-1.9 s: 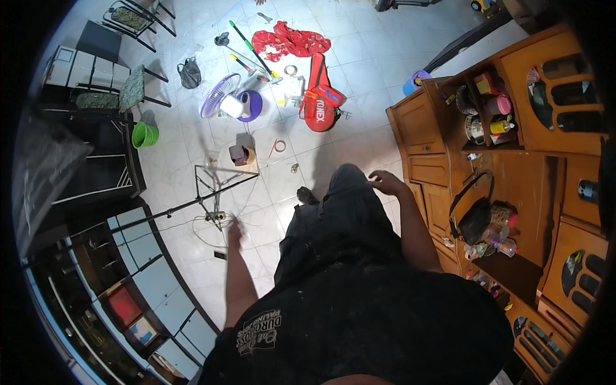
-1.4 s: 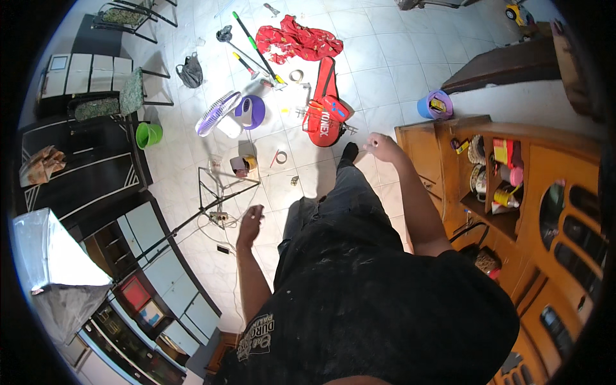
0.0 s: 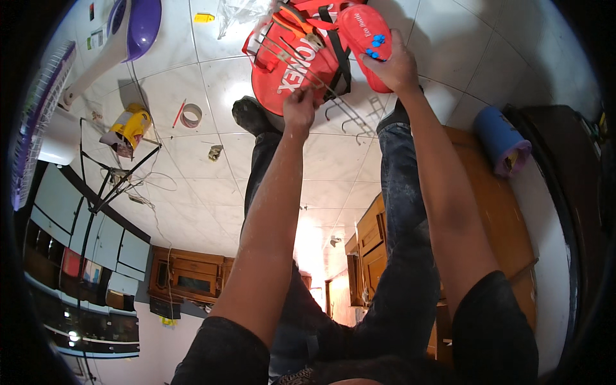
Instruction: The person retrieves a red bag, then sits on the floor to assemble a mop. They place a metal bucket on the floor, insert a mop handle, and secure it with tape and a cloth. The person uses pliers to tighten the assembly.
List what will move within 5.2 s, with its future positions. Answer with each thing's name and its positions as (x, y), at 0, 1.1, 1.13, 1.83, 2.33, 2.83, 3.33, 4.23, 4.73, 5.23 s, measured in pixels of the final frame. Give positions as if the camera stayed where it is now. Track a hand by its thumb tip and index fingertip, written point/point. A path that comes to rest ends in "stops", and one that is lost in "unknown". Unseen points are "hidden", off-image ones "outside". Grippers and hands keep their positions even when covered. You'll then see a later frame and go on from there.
red Yonex racket bag: (292, 69) (292, 69) (292, 69) (292, 69) (292, 69) (292, 69) (292, 69) (322, 37) (338, 64) (466, 369)
small red pouch with strap: (368, 40) (420, 2) (420, 2) outside (298, 126) (232, 129) (189, 171) (272, 138) (261, 154) (251, 179)
metal hook rack: (322, 89) (289, 92) (289, 94) (304, 123) (245, 205) (239, 205) (181, 226) (210, 203) (208, 221) (219, 228)
clear plastic bag: (243, 13) (243, 13) (243, 13) (243, 13) (243, 13) outside (197, 86) (220, 119) (215, 129) (219, 152)
left hand: (309, 89)/(314, 91) (303, 114)/(297, 111) (303, 112)/(297, 110) (313, 128)/(311, 130) (289, 190)/(311, 192) (286, 187)/(307, 190) (225, 185)/(245, 164) (217, 176)/(226, 175) (216, 179)/(221, 169) (242, 181)/(247, 172)
right hand: (361, 55)/(382, 35) (350, 9)/(352, 4) (351, 7)/(355, 4) (385, 152)/(380, 128) (330, 257)/(321, 230) (279, 23)/(286, 21) (231, 154)/(219, 151) (347, 77)/(352, 81) (468, 113)/(452, 118) unknown

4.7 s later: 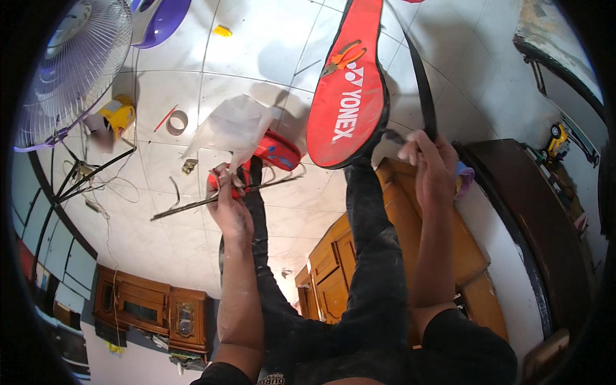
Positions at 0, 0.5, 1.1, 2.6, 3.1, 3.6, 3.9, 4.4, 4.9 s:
red Yonex racket bag: (350, 96) (437, 157) hidden hidden hidden hidden hidden hidden hidden
metal hook rack: (226, 197) (242, 195) outside hidden hidden hidden hidden outside (265, 341)
clear plastic bag: (234, 127) (241, 145) hidden hidden hidden hidden hidden hidden hidden
left hand: (223, 171)/(227, 164) (252, 174)/(254, 168) outside unknown
right hand: (422, 131)/(412, 136) (551, 253)/(546, 237) unknown

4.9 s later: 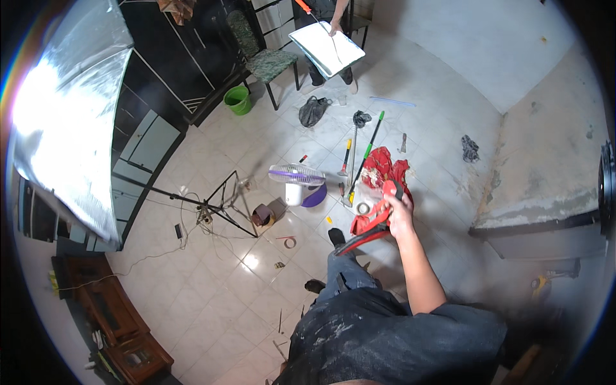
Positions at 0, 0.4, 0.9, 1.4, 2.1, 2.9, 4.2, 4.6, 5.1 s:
red Yonex racket bag: (375, 223) (372, 202) (376, 221) (294, 263) (162, 292) (130, 289) (202, 339) (170, 331) (163, 325)
small red pouch with strap: (362, 225) (360, 198) (365, 225) (298, 277) (163, 304) hidden (193, 332) (160, 327) (167, 344)
metal hook rack: (280, 351) (264, 330) (281, 345) (297, 373) outside (169, 352) (137, 303) (118, 324) (120, 338)
clear plastic bag: (371, 199) (378, 198) (337, 230) (289, 263) (153, 296) (128, 290) (188, 318) (159, 317) hidden
left hand: (289, 348)/(293, 350) (269, 320)/(276, 321) (292, 339)/(298, 339) (297, 365)/(304, 363) (264, 380)/(268, 378) (173, 351)/(178, 352) (139, 304)/(140, 298) (115, 320)/(128, 317) (97, 319)/(106, 323)
right hand: (386, 196)/(390, 191) (382, 205)/(386, 202) (375, 210)/(374, 208) (292, 251)/(287, 235) (149, 285)/(153, 284) (134, 297)/(136, 291) (198, 334)/(200, 333) (171, 337)/(173, 328) (158, 341)/(156, 330)

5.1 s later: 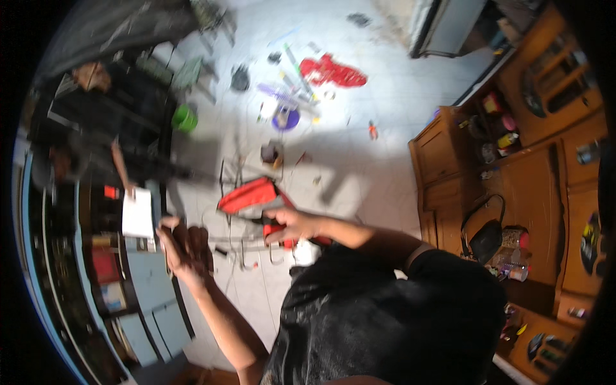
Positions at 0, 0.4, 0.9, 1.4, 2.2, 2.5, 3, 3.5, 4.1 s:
red Yonex racket bag: (255, 197) (258, 187) (329, 178) (373, 219) (239, 213) (213, 253) (154, 266) (99, 210) (76, 163)
small red pouch with strap: (279, 234) (292, 242) (324, 207) (286, 230) (254, 248) (216, 271) (158, 263) (97, 210) (71, 163)
metal hook rack: (207, 245) (198, 197) (271, 207) (223, 234) (154, 343) (141, 349) (123, 331) (147, 294) (119, 245)
clear plastic bag: hidden hidden hidden hidden hidden (209, 254) (149, 257) (94, 208) (68, 166)
left hand: (157, 234)/(174, 220) (210, 226)/(209, 196) (272, 191)/(263, 174) (223, 221)/(218, 213) (162, 343)/(162, 343) (148, 347)/(147, 346) (128, 331)/(128, 330) (157, 297)/(158, 298) (119, 239)/(120, 241)
right hand: (267, 245)/(254, 229) (275, 213)/(278, 204) (343, 198)/(347, 189) (349, 205)/(347, 199) (235, 231)/(232, 223) (216, 243)/(217, 242) (148, 249)/(150, 248) (91, 194)/(94, 191) (67, 157)/(70, 156)

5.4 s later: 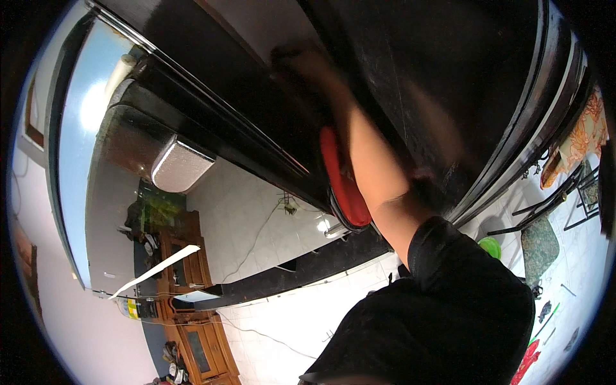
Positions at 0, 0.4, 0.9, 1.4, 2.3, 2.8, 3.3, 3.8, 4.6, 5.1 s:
red Yonex racket bag: (345, 183) (343, 181) (357, 179) (352, 173) (352, 173) (352, 173) (352, 173) (352, 173) (352, 173) hidden
metal hook rack: hidden (315, 332) (310, 332) (358, 267) (289, 76) (274, 81) hidden hidden hidden hidden
left hand: (335, 330)/(332, 333) (336, 342)/(333, 346) (332, 347)/(328, 353) (364, 301)/(358, 299) (347, 336)/(338, 329) (359, 338)/(350, 334) (357, 349)/(350, 341) (346, 342)/(343, 330) (431, 322)/(435, 306) (533, 315)/(534, 311)
right hand: (276, 65)/(273, 57) (299, 95)/(303, 86) (342, 125)/(343, 112) (385, 305)/(399, 279) (311, 105)/(308, 90) (322, 120)/(317, 114) (366, 191)/(369, 175) (397, 306)/(397, 293) (489, 355)/(496, 348) (537, 362)/(539, 363)

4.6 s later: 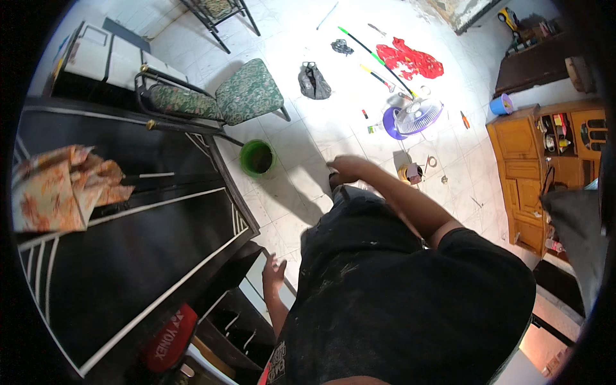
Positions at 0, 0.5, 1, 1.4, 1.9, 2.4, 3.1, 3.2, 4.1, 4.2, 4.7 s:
filled black plastic bag: (314, 82) (314, 82) (314, 82) (317, 81) (329, 79) (342, 75) (337, 83) (341, 85) (331, 90) stops
left hand: (287, 262)/(275, 255) (298, 111)/(297, 107) (310, 60)/(300, 60) (314, 73)/(307, 75) (313, 70)/(309, 73) (340, 72)/(339, 79) (330, 81)/(332, 79) (330, 82)/(330, 81) (318, 75)/(314, 74) (319, 77)/(313, 75) (307, 96)/(301, 96)
right hand: (333, 182)/(330, 167) (374, 72)/(379, 64) (313, 73)/(325, 70) (322, 81)/(324, 83) (342, 89)/(343, 91) (325, 80)/(325, 79) (329, 85)/(329, 87) (334, 83)/(335, 84) (337, 99)/(336, 98) (335, 102)/(335, 101) (388, 172)/(398, 180)

